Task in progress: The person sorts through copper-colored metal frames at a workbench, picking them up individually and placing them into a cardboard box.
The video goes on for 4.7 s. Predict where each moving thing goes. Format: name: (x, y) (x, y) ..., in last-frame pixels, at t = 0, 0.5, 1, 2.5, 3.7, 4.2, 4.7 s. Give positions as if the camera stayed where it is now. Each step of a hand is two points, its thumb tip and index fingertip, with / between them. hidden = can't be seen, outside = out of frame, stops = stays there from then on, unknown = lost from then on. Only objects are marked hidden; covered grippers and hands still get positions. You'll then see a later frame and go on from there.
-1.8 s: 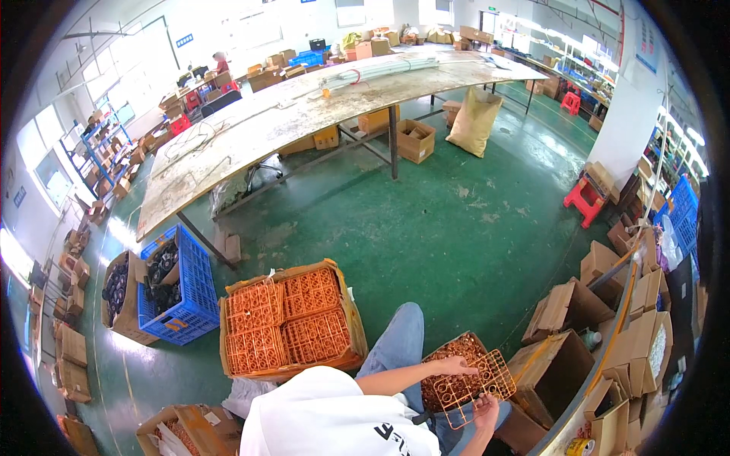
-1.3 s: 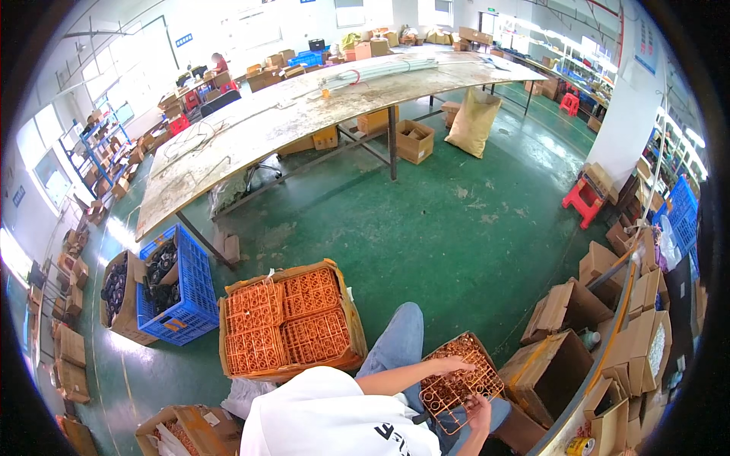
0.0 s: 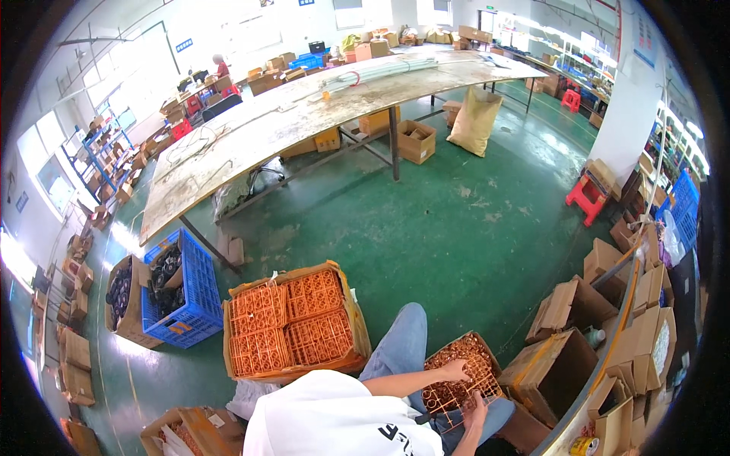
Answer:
right hand: (479, 392)/(475, 394) (478, 395)/(476, 394) (483, 394)/(477, 398) (486, 395)/(481, 392) stops

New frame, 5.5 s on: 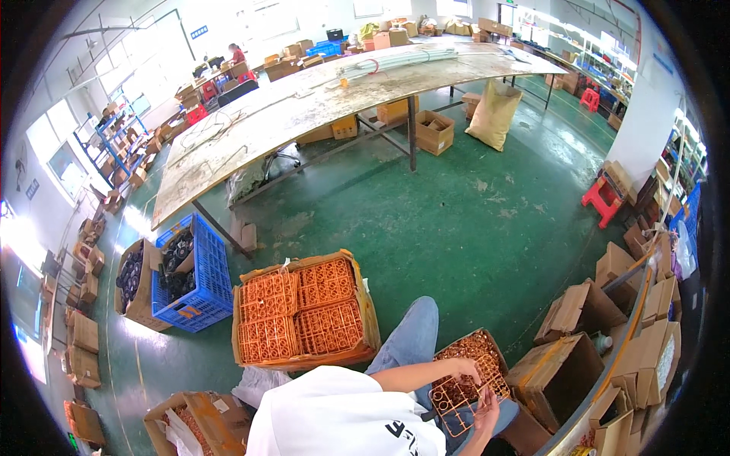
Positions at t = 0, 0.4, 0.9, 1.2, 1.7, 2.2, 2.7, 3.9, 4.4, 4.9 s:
copper-colored grid frame: (469, 396) (470, 393) (471, 394) (471, 394) (468, 394) (464, 398) (471, 391) (499, 374) (476, 373) (468, 373)
left hand: (478, 384)/(481, 380) (477, 377)/(478, 377) (484, 376)/(483, 378) (486, 375)/(481, 378) (478, 378)/(477, 378) (477, 382)/(473, 386) (481, 378)/(487, 373) (473, 386)/(483, 371) (451, 386)/(458, 369) (448, 388)/(455, 371)
right hand: (497, 395)/(490, 389) (498, 393)/(492, 386) (499, 394)/(493, 387) (498, 395)/(492, 388) (496, 393)/(490, 388) (491, 401)/(488, 394) (502, 395)/(496, 388) (492, 399)/(501, 392) (468, 398)/(475, 392) (468, 398)/(474, 393)

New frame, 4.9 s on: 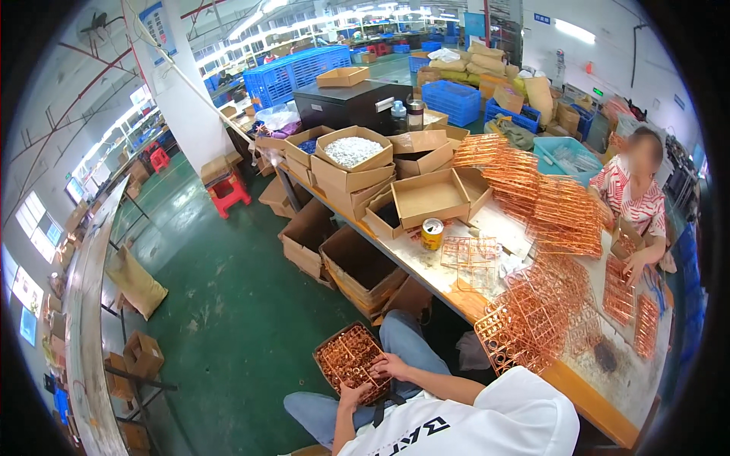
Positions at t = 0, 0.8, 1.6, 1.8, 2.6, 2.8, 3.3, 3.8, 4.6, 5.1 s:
copper-colored grid frame: (355, 367) (355, 362) (355, 362) (339, 350) (572, 209) (576, 218) (576, 218) hidden hidden hidden
copper-colored grid frame with rings: (577, 325) (577, 325) (577, 325) (577, 325) (577, 325) (577, 325) (583, 325) (592, 331) (347, 354) (341, 362)
left hand: (369, 386)/(353, 381) (354, 385)/(346, 379) (350, 388)/(340, 376) (307, 383)/(312, 374) (313, 399)/(298, 392) (311, 401)/(297, 393) (309, 399)/(296, 390) (313, 403)/(298, 394) (344, 389)/(339, 373) (347, 386)/(335, 374)
right hand: (376, 368)/(373, 362) (373, 369)/(370, 364) (374, 355)/(368, 360) (359, 349)/(354, 355) (596, 215)/(591, 214) (606, 236)/(618, 236) (575, 325)/(602, 309) (608, 324)/(619, 318) (355, 343)/(343, 338) (366, 362)/(368, 362)

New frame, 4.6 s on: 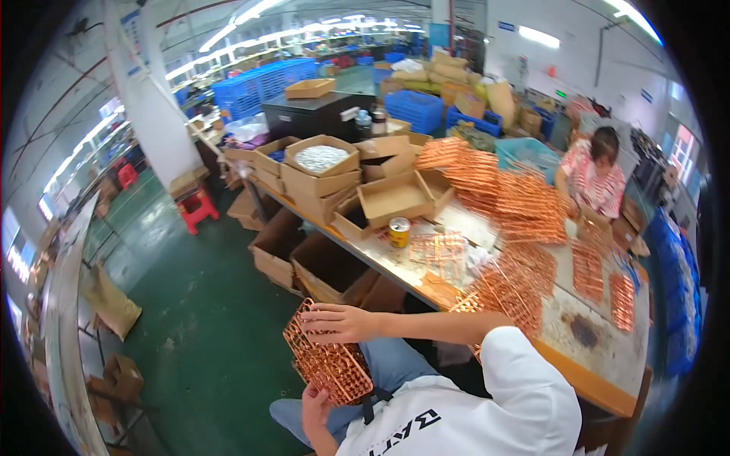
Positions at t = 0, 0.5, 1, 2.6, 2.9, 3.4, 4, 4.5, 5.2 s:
copper-colored grid frame with rings: (323, 351) (318, 364) (331, 370) (333, 369) (334, 370) (333, 367) (332, 373) (336, 377) (330, 374)
right hand: (330, 339)/(318, 336) (343, 364)/(345, 363) (351, 373)/(350, 371) (347, 365)/(350, 370) (349, 372)/(346, 372) (348, 370)/(343, 371) (352, 376)/(345, 377) (351, 371)/(350, 377) (353, 369)/(348, 371)

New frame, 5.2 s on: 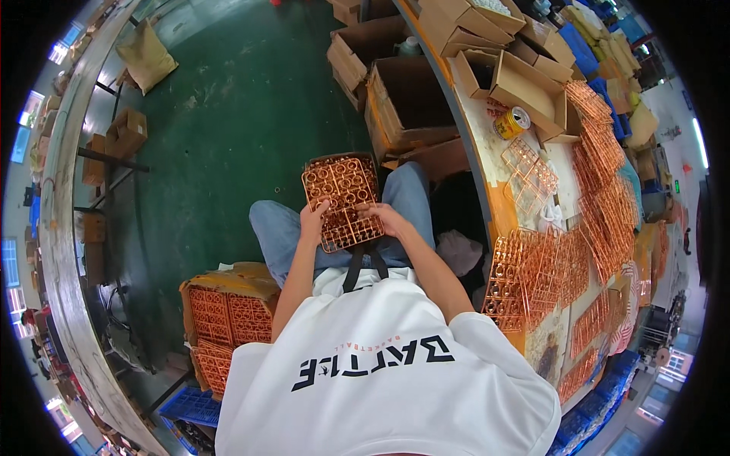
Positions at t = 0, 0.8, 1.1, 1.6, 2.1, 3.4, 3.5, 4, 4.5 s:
copper-colored grid frame with rings: (342, 205) (335, 205) (347, 209) (348, 204) (347, 205) (346, 207) (346, 207) (350, 216) (352, 228)
left hand: (328, 202)/(328, 198) (317, 208)/(317, 203) (336, 208)/(332, 207) (334, 209)/(332, 203) (329, 208)/(331, 205) (324, 208)/(322, 208) (323, 207)/(322, 208) (327, 198)/(332, 209) (339, 212)/(335, 211)
right hand: (364, 212)/(358, 209) (346, 202)/(342, 194) (359, 210)/(357, 206) (360, 202)/(357, 202) (359, 205)/(354, 205) (365, 198)/(362, 198) (366, 195)/(362, 197) (363, 197)/(359, 199) (360, 211)/(359, 210)

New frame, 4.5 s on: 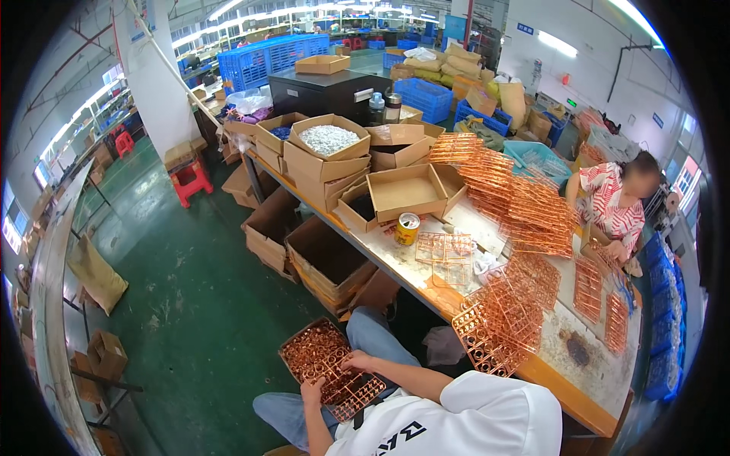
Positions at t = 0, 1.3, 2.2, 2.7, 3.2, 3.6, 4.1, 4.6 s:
left hand: (324, 377)/(321, 377) (321, 364)/(324, 361) (309, 363)/(314, 364) (307, 365)/(310, 371) (315, 372)/(314, 374) (301, 367)/(311, 368) (300, 365)/(307, 365) (302, 364)/(304, 363)
right hand: (341, 367)/(340, 367) (342, 351)/(340, 353) (335, 353)/(334, 356) stops

